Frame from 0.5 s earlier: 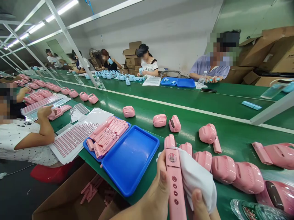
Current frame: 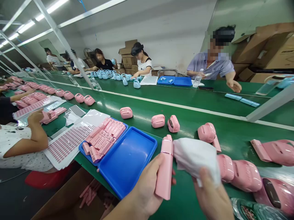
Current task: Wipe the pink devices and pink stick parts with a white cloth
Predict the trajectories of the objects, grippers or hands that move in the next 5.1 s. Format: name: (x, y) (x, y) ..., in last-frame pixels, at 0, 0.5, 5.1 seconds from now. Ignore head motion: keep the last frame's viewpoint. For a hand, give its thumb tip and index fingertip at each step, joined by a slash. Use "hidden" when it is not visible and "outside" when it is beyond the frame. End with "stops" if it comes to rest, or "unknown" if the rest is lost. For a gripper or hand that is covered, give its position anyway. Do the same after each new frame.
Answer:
white cloth: (197, 158) (163, 153) (153, 185)
pink stick part: (165, 168) (154, 164) (178, 130)
empty blue tray: (129, 159) (129, 159) (98, 143)
blue tray of pink sticks: (104, 139) (104, 139) (128, 164)
left hand: (164, 153)/(172, 159) (152, 148)/(157, 154) (88, 165)/(89, 166)
right hand: (192, 164)/(189, 151) (168, 148)/(166, 155) (147, 167)/(149, 171)

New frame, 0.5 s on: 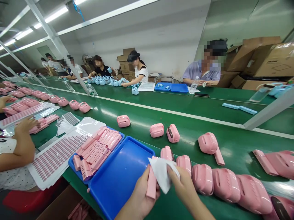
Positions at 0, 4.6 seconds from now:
white cloth: (162, 171) (151, 206)
pink stick part: (152, 180) (177, 139)
empty blue tray: (119, 176) (91, 157)
blue tray of pink sticks: (96, 153) (123, 182)
left hand: (150, 164)/(156, 171) (78, 184)/(79, 184)
right hand: (168, 166)/(165, 174) (144, 183)/(146, 188)

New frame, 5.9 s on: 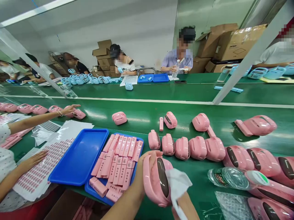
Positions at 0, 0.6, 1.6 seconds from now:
white cloth: (178, 188) (158, 189) hidden
pink speaker with handle: (158, 178) (148, 174) (146, 202)
left hand: (157, 152)/(161, 155) (151, 146)/(153, 144) (152, 165)/(156, 135)
right hand: (174, 193)/(171, 181) (154, 195)/(150, 169) (169, 195)/(156, 173)

